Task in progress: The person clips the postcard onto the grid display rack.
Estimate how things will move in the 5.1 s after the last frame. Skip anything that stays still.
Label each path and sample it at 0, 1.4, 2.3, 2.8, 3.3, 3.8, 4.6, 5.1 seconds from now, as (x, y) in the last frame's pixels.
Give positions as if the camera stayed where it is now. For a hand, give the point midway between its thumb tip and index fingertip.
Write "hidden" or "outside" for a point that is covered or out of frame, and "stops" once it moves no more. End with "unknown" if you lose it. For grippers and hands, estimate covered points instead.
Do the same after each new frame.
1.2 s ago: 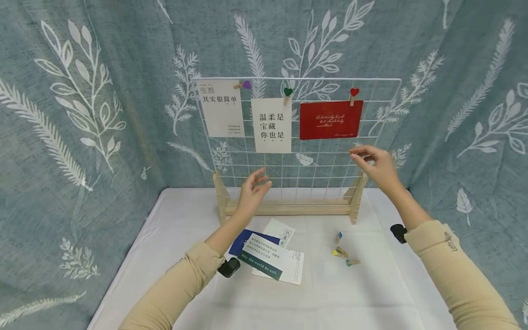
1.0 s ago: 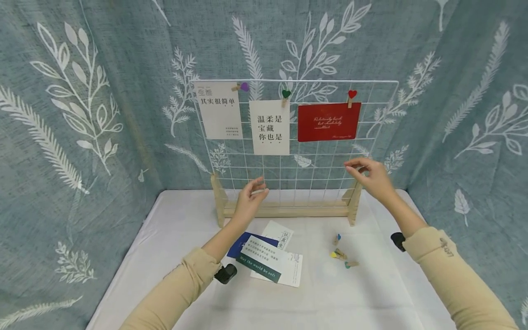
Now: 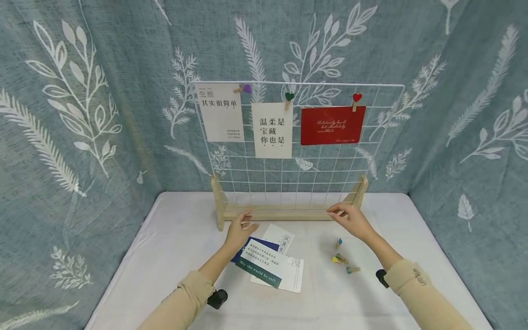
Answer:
white postcard with dark green stripe: (261, 263) (261, 263) (262, 263) (263, 262) (264, 261) (264, 260) (266, 258) (273, 262)
left hand: (246, 215) (240, 254) (242, 255) (243, 254) (243, 253) (244, 251) (246, 249) (252, 244)
right hand: (316, 211) (329, 241) (331, 249) (329, 252) stops

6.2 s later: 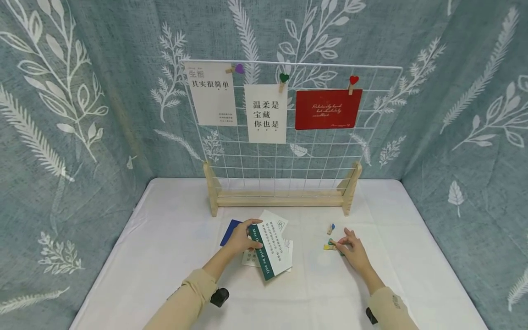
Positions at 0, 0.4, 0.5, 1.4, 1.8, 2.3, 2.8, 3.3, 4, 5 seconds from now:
white postcard with dark green stripe: (270, 250) (268, 244) (267, 241) (259, 237) (256, 235) (255, 234) (252, 227) (246, 222) (245, 220) (240, 213)
wooden clip with light green heart: (333, 242) (333, 242) (333, 243) (336, 239) (332, 234) (328, 232) (324, 221) (322, 217) (318, 214) (323, 209)
left hand: (252, 230) (249, 226) (248, 225) (236, 226) (234, 227) (232, 227) (228, 222) (223, 218) (221, 218) (216, 211)
right hand: (325, 242) (326, 242) (325, 242) (328, 238) (325, 233) (320, 233) (313, 222) (311, 214) (308, 211) (306, 207)

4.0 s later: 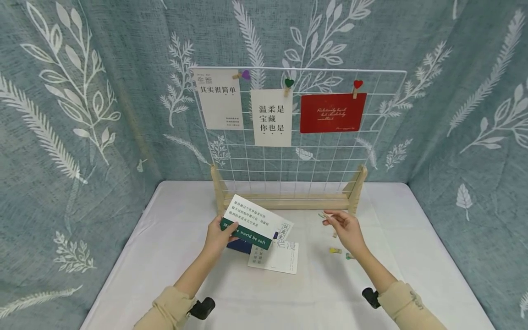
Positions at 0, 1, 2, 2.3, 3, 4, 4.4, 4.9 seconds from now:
white postcard with dark green stripe: (251, 222) (246, 214) (238, 189) (240, 181) (238, 172) (238, 161) stops
wooden clip with light green heart: (323, 216) (328, 211) (304, 198) (299, 202) (295, 193) (288, 167) (275, 156) (271, 152)
left hand: (227, 220) (222, 213) (213, 193) (215, 186) (212, 179) (215, 168) stops
right hand: (314, 213) (311, 209) (290, 198) (288, 200) (285, 193) (281, 168) (268, 157) (265, 152)

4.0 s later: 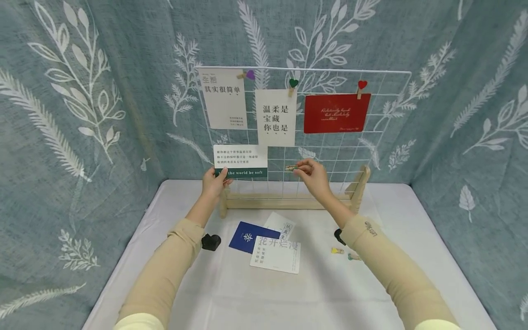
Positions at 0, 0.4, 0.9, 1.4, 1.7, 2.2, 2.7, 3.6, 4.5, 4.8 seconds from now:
wooden clip with light green heart: (291, 168) (279, 156) (274, 152) (273, 150) stops
left hand: (218, 168) (216, 166) (219, 166) (217, 165) (218, 164) (219, 163) (219, 160) (210, 163) (219, 175) (221, 180)
right hand: (284, 168) (272, 157) (268, 153) (265, 151) (267, 151) (265, 150) (263, 149) (272, 160) (278, 175) (282, 178)

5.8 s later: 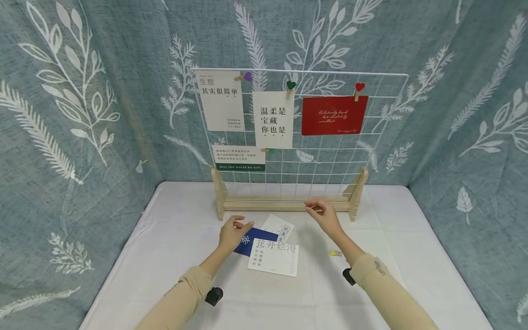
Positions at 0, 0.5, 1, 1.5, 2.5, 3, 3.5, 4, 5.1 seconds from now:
left hand: (239, 220) (241, 240) (245, 248) (246, 251) (246, 253) (245, 253) (246, 258) (245, 256) (250, 245)
right hand: (294, 204) (303, 214) (308, 222) (308, 228) (317, 235) (320, 235) (322, 233) (324, 233) (324, 239)

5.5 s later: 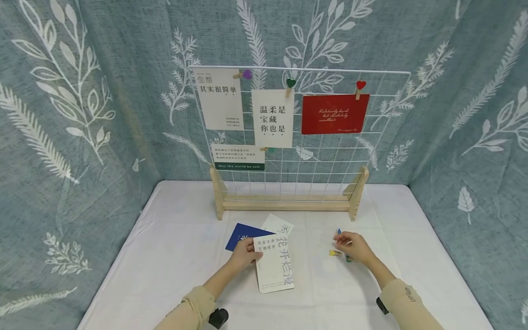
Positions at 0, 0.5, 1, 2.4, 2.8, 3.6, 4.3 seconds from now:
white postcard with large gray characters: (274, 263) (275, 260) (280, 254) (283, 231) (285, 227) (286, 224) (287, 221)
wooden clip with yellow heart: (335, 253) (335, 253) (334, 252) (332, 249) (334, 244) (338, 242) (337, 231)
left hand: (252, 247) (255, 242) (260, 236) (264, 215) (266, 212) stops
right hand: (323, 241) (321, 246) (320, 247) (321, 246) (322, 243) (325, 240) (325, 226)

